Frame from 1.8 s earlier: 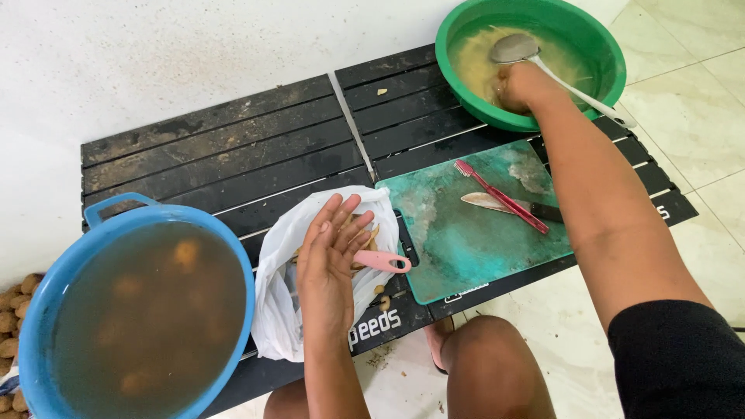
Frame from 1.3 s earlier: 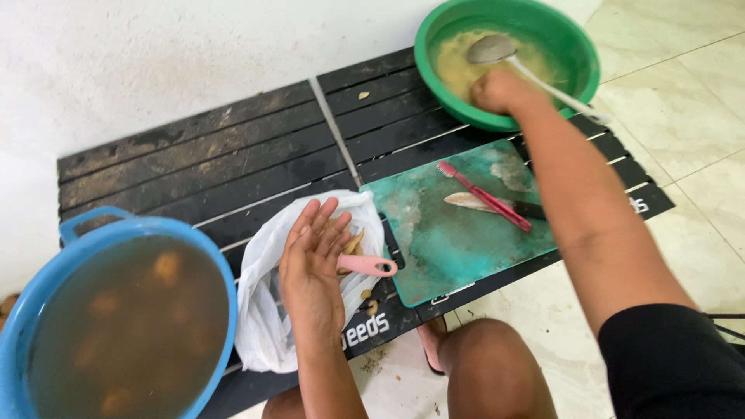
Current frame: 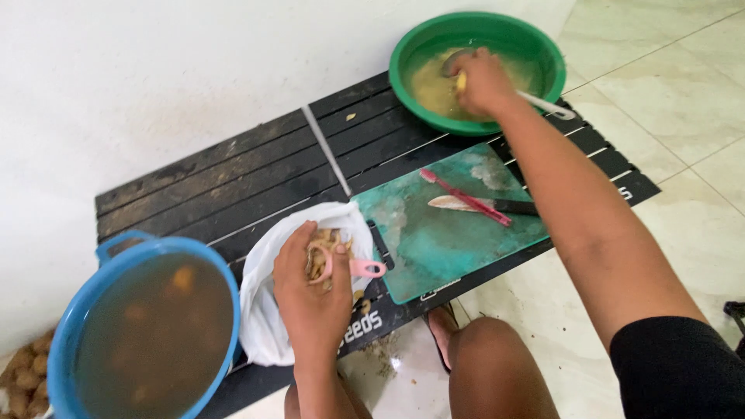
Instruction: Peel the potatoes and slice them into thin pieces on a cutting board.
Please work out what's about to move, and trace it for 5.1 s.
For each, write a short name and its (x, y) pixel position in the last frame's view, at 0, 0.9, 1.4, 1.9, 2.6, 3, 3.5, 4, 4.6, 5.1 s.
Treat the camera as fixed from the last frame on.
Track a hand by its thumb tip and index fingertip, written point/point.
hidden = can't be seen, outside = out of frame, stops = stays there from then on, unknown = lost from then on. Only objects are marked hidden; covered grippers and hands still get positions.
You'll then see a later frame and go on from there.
peeled yellow potato: (461, 81) (383, 239) (384, 235) (368, 231) stops
white plastic bag of peels: (305, 277) (305, 277) (305, 277) (295, 265) (225, 138) (260, 156) stops
blue basin of murky water: (145, 335) (145, 335) (145, 335) (145, 335) (145, 335) (145, 335) (118, 346) (121, 277) (129, 230) (113, 220)
left hand: (338, 249)/(313, 225) (267, 395)/(215, 381) (281, 376)/(228, 361) (270, 311)/(245, 295) (161, 175)/(126, 181) outside outside (74, 362)/(87, 357) (79, 306)/(95, 305) (125, 277)/(59, 275)
right hand: (460, 94)/(450, 74) (393, 249)/(378, 218) (400, 244)/(379, 209) (322, 233)/(307, 196) (281, 108)/(282, 91) (228, 214)/(240, 221) (194, 288)/(206, 290) (186, 231)/(197, 241) (194, 193)/(205, 194) (389, 170)/(390, 163)

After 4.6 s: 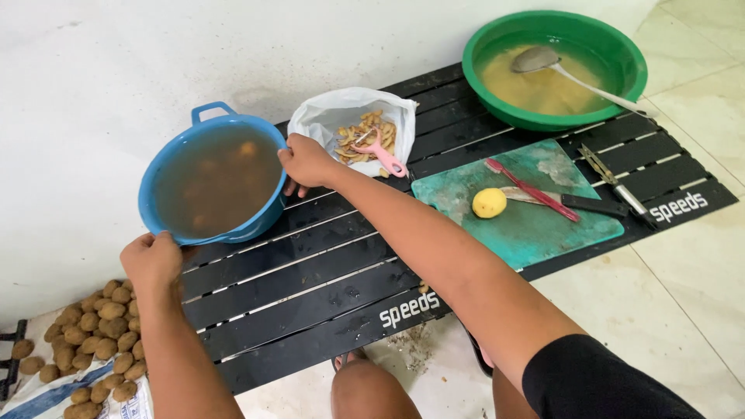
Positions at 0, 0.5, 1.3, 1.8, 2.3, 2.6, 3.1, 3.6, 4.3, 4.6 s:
peeled yellow potato: (489, 203) (489, 203) (489, 203) (489, 203) (489, 203) (322, 264) (319, 266) (326, 277) (327, 274) (331, 268)
blue basin of murky water: (214, 180) (203, 169) stops
teal cutting board: (516, 207) (516, 207) (482, 209) (388, 248) (367, 254) (367, 246) stops
red toothbrush: (531, 190) (531, 190) (531, 190) (531, 190) (386, 216) (385, 215) (268, 170) (254, 159) stops
black-handled knife: (561, 200) (561, 200) (561, 200) (561, 200) (561, 200) (561, 200) (561, 200) (561, 200) (394, 265) (355, 287)
left hand: (168, 241)/(180, 242) (224, 215)/(174, 204) (402, 245)/(410, 243) (309, 293)/(318, 286) (324, 272)/(299, 248) (346, 267)/(329, 239) (345, 266)/(331, 238) (347, 276)/(347, 243) (330, 255)/(331, 249) (328, 249)/(335, 248)
right hand: (279, 153)/(285, 156) (465, 151)/(466, 145) (522, 210)/(517, 196) (438, 238)/(434, 231) (431, 216)/(427, 208) (428, 215)/(425, 208) (307, 147)/(316, 170) (342, 206)/(338, 185) (433, 270)/(426, 251) (390, 282)/(385, 271)

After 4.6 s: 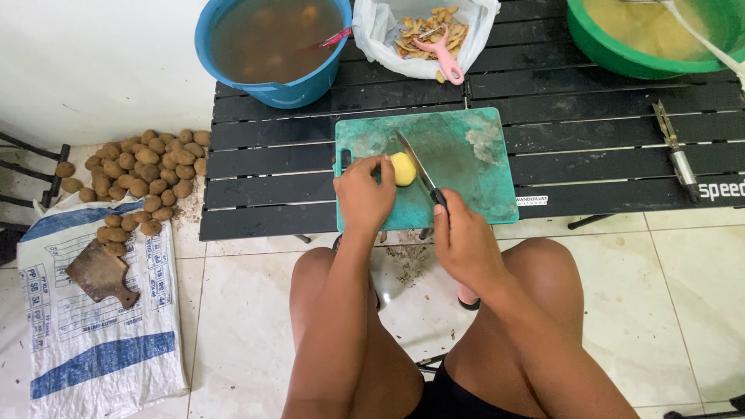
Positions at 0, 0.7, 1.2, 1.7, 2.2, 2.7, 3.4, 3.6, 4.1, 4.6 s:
black-handled knife: (432, 190) (419, 192) (415, 192) (410, 184) (413, 185) (419, 188) (415, 187) (415, 184) (435, 219) (468, 191)
left hand: (383, 160)/(389, 162) (386, 156)/(389, 158) (385, 156)/(386, 163) (383, 156)/(383, 166) (396, 164)/(387, 159) (402, 165)/(394, 158) (398, 166)/(392, 165) (395, 160)/(394, 160) (402, 160)/(396, 155) (423, 171)/(410, 153)
right hand: (441, 208)/(436, 198) (427, 213)/(432, 197) (423, 212)/(433, 200) (417, 207)/(427, 197) (420, 206)/(429, 200) (425, 209)/(436, 206) (421, 204)/(434, 198) (421, 202)/(433, 197) (442, 241)/(453, 244) (473, 209)/(484, 220)

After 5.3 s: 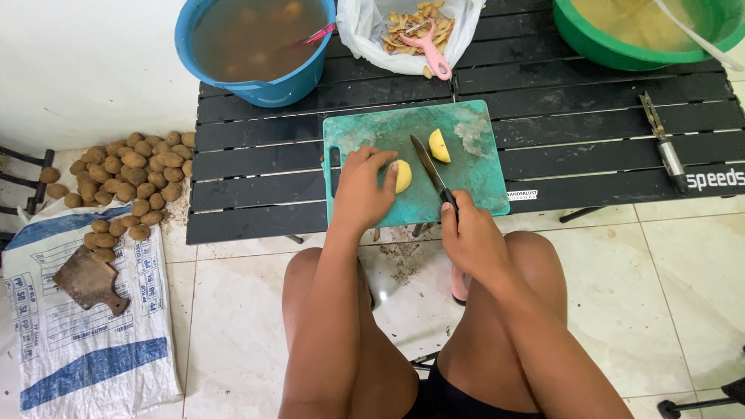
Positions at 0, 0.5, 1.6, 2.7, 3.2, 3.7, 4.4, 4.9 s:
black-handled knife: (442, 191) (421, 191) (419, 197) (416, 198) (411, 195) (415, 197) (435, 221) (459, 182)
peeled potato wedge: hidden hidden hidden hidden hidden hidden (407, 173) (431, 135)
left hand: (394, 166)/(396, 157) (399, 194)/(391, 177) (389, 188)/(391, 179) (388, 188)/(389, 182) (388, 190)/(388, 183) (399, 190)/(395, 174) (402, 191)/(395, 176) (408, 197)/(401, 170)
right hand: (448, 208)/(446, 207) (426, 209)/(425, 203) (426, 218)/(429, 201) (421, 218)/(429, 204) (418, 216)/(427, 216) (419, 214)/(430, 222) (441, 237)/(452, 247) (464, 199)/(476, 206)

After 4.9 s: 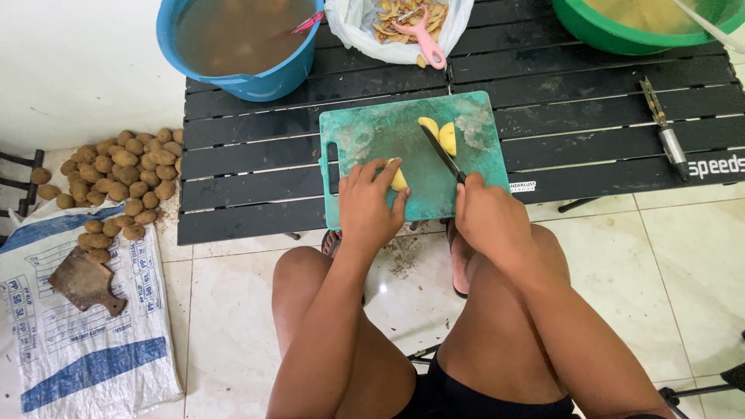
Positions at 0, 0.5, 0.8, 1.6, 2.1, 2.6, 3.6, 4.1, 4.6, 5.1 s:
peeled yellow potato: (398, 179) (395, 174) (399, 170) stops
black-handled knife: (458, 173) (456, 179) (450, 191) (476, 172) (478, 131) (475, 128) (425, 201) (423, 196) (419, 195) (414, 186)
peeled potato half: (448, 139) (448, 148) (448, 148) (449, 144) (445, 128) (442, 115) (443, 126) stops
peeled potato wedge: (428, 126) (426, 132) (426, 132) (421, 137) (415, 131) (410, 120) stops
left hand: (406, 191)/(398, 163) (400, 179)/(400, 161) (396, 171)/(398, 165) stops
right hand: (463, 191)/(475, 198) (460, 194)/(472, 204) (453, 209)/(454, 206) (494, 181)/(483, 170) (497, 131)/(490, 122) (490, 133)/(485, 124) (432, 221)/(426, 198) (431, 224)/(427, 199) (426, 225)/(423, 198) (421, 218)/(418, 190)

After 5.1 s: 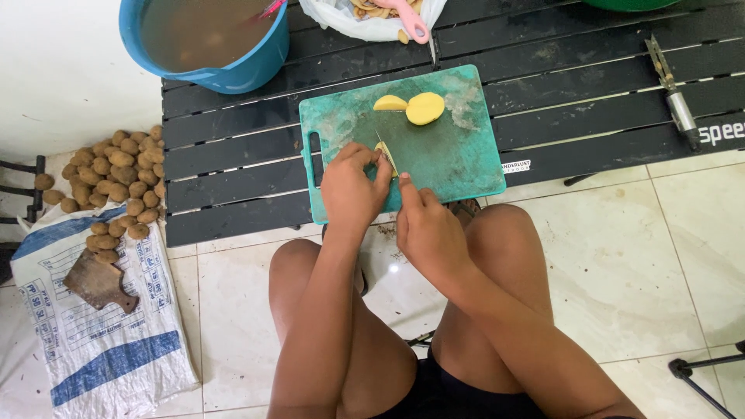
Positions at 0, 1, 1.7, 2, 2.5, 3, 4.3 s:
black-handled knife: (398, 175) (413, 205) (435, 195) (429, 189) (416, 193) (405, 188) (401, 185)
left hand: (380, 158)/(383, 159) (381, 156)/(381, 155) (420, 180)/(415, 172) (428, 188)/(419, 170) (378, 156)/(380, 158) stops
right hand: (408, 208)/(403, 178) (424, 237)/(419, 209) (445, 228)/(434, 203) (445, 229)/(435, 207) (425, 217)/(417, 189) (417, 220)/(410, 193) (413, 219)/(405, 191)

